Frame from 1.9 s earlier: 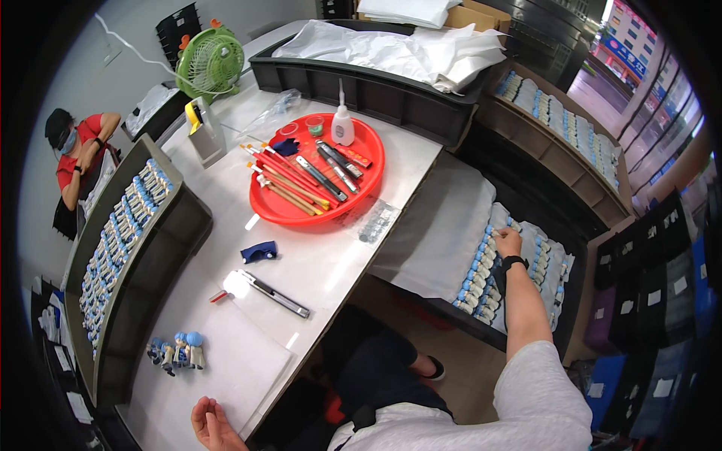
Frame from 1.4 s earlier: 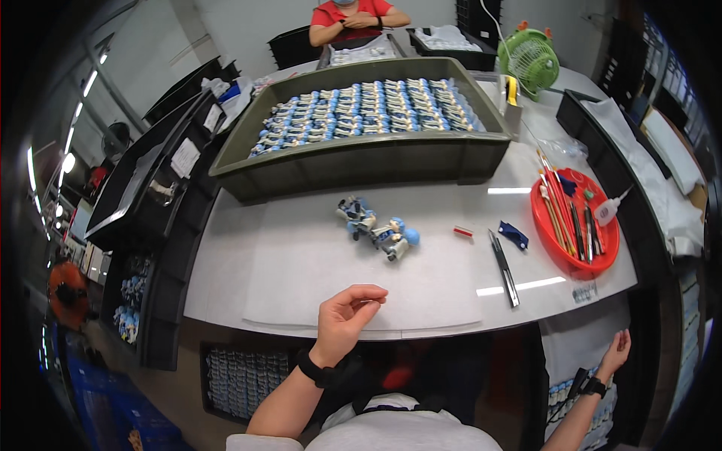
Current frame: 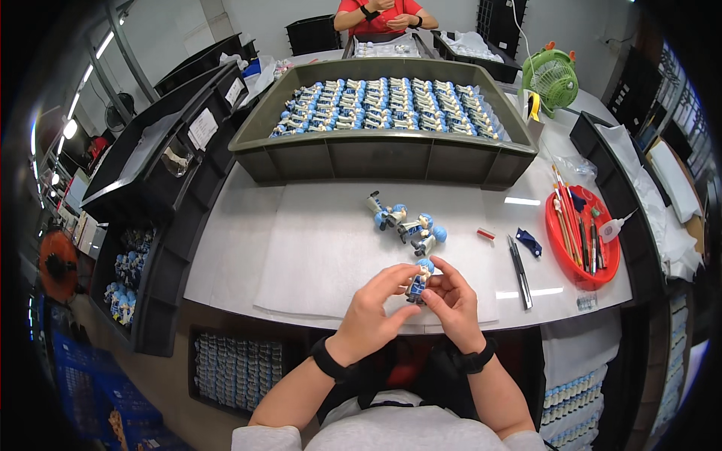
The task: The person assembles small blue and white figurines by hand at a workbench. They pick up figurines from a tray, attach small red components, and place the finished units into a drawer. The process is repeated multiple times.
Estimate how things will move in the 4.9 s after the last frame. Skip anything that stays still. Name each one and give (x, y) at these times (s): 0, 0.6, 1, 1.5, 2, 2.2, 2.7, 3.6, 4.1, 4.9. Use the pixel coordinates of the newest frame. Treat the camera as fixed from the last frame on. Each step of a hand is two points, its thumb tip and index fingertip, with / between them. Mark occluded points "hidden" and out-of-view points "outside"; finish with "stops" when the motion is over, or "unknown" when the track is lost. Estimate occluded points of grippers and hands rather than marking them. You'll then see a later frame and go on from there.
blue and white figurine: (420, 282) (410, 293) (407, 291) (404, 287) (408, 286) (408, 285) (404, 286) (443, 286) (603, 377) hidden
left hand: (418, 308)/(417, 270) (397, 280)/(405, 270) (395, 280)/(403, 270) (390, 284)/(395, 265) (393, 285)/(397, 266) (390, 278)/(399, 268) (387, 277)/(398, 266) (363, 281)/(367, 267) (362, 281)/(367, 269) (383, 290)/(385, 279)
right hand: (423, 295)/(431, 258) (417, 308)/(423, 263) (411, 314)/(423, 267) (404, 316)/(420, 273) (408, 312)/(427, 268) (407, 317)/(425, 271) (430, 293)/(426, 272) (455, 300)/(461, 274) (599, 378)/(605, 378) (589, 380)/(594, 382)

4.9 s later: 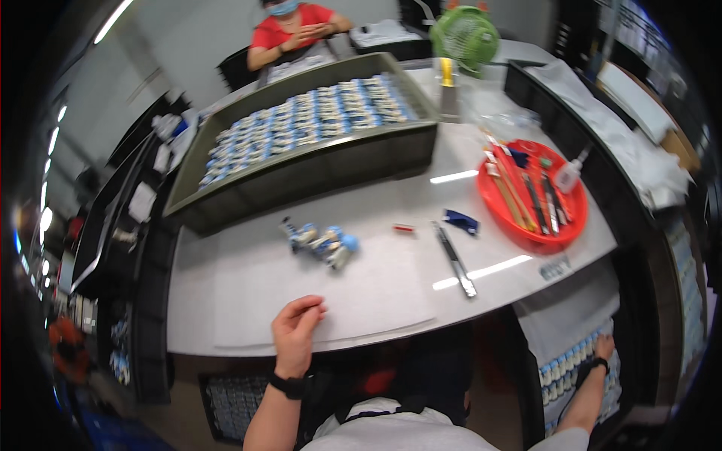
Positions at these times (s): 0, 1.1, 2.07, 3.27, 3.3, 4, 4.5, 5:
blue and white figurine: (292, 235) (266, 248) (317, 298) (320, 296) (320, 296) (315, 302) (420, 274) (614, 336)
left hand: (315, 309)/(316, 298) (270, 246)/(272, 234) (299, 294)/(308, 276) (306, 298)/(313, 279) (306, 298)/(313, 280) (304, 302)/(301, 289) (276, 301)/(280, 287) (275, 297)/(278, 286)
right hand: (601, 336)/(607, 337) (405, 317)/(402, 300) (331, 319)/(329, 287) (332, 318)/(333, 287) (332, 319)/(333, 288) (335, 309)/(328, 295) (422, 292)/(425, 263) (612, 340)/(618, 337)

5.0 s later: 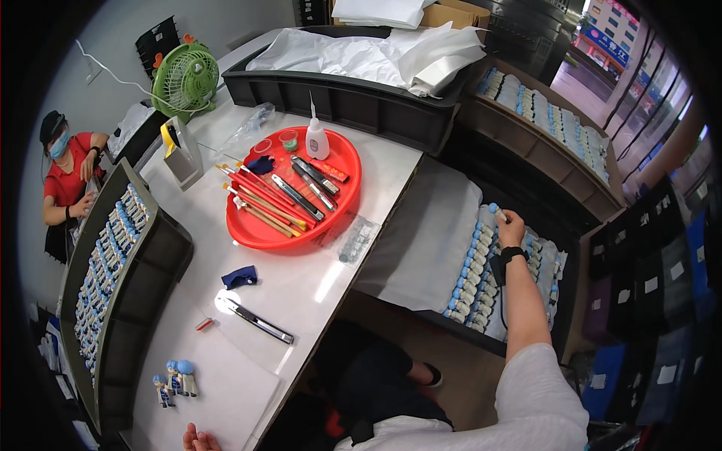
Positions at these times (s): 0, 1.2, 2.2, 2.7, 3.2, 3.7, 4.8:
blue and white figurine: (162, 390) (168, 390) (215, 425) (216, 422) (218, 420) stops
left hand: (195, 441)/(189, 431) (157, 382)/(154, 373) (200, 433)/(194, 413) (205, 433)/(194, 412) (209, 433)/(195, 412) (215, 432)/(198, 414) (242, 431)/(203, 412)
right hand: (500, 218)/(503, 211) (384, 240)/(378, 220) (223, 431)/(209, 417) (233, 436)/(210, 408) (240, 436)/(208, 406) (240, 434)/(210, 410) (205, 338)/(188, 326)

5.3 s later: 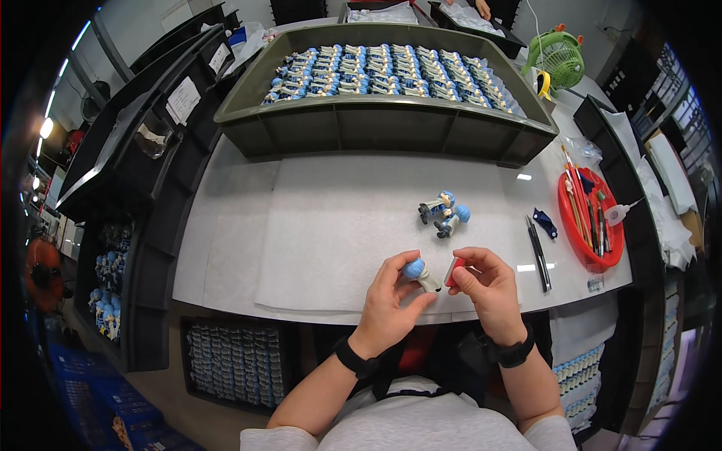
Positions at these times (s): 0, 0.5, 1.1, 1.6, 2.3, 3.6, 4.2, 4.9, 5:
small red and grey block: (455, 272) (443, 276) (442, 273) (438, 274) (440, 271) (439, 269) (442, 269) (443, 264) (438, 270)
right hand: (456, 270)/(454, 254) (440, 277)/(447, 265) (434, 277)/(444, 262) (431, 277)/(445, 268) (438, 272)/(454, 258) (433, 274)/(453, 258) (435, 273)/(454, 256) (438, 269)/(454, 251) (436, 275)/(451, 256)

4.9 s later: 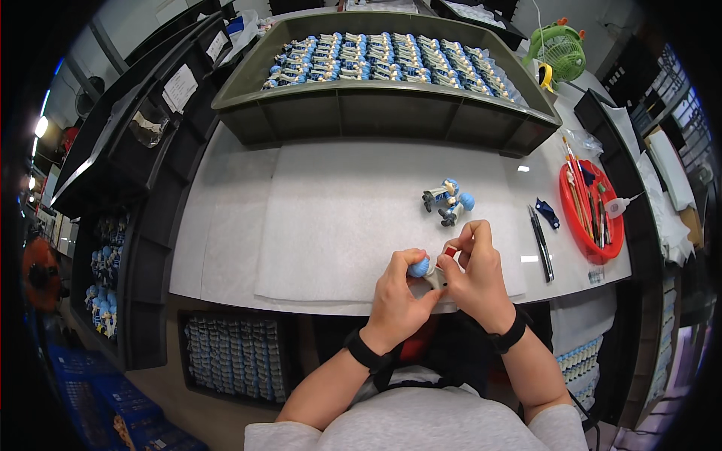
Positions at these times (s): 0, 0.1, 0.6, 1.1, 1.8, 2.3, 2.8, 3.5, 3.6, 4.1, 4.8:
small red and grey block: (449, 253) (444, 258) (443, 255) (453, 247) (503, 249) (464, 265) (444, 269) (450, 259) (449, 266) (446, 259) (488, 222)
right hand: (444, 257)/(460, 239) (441, 264)/(456, 245) (437, 263)/(454, 242) (446, 252)/(464, 236) (500, 250)/(512, 234) (455, 269)/(476, 249) (436, 271)/(457, 256) (439, 263)/(462, 249) (439, 266)/(462, 255) (439, 260)/(463, 245) (492, 246)/(509, 220)

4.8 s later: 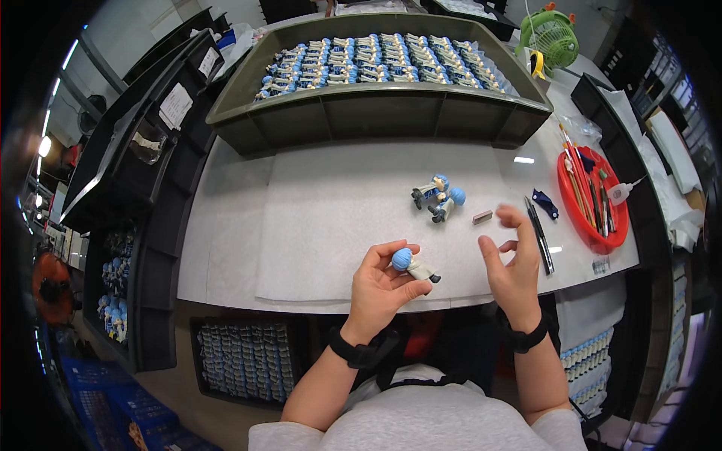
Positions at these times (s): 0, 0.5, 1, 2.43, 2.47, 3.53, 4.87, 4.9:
blue and white figurine: (414, 266) (415, 262) (411, 263) (555, 264) (581, 268) (608, 342) hidden hidden
white liner sheet: (589, 311) (589, 311) (589, 311) (589, 311) (589, 311) (589, 311) (600, 337) (601, 343)
left hand: (428, 285)/(406, 244) (402, 257)/(407, 237) (395, 255)/(398, 237) (384, 265)/(381, 245) (384, 265)/(381, 246) (396, 264)/(389, 252) (411, 271)/(410, 258) (412, 272)/(411, 258)
right hand: (484, 240)/(501, 213) (435, 283)/(434, 263) (436, 282)/(436, 257) (551, 278)/(558, 259) (579, 278)/(589, 263) (606, 343)/(610, 339) (596, 368)/(601, 374) (595, 379)/(598, 386)

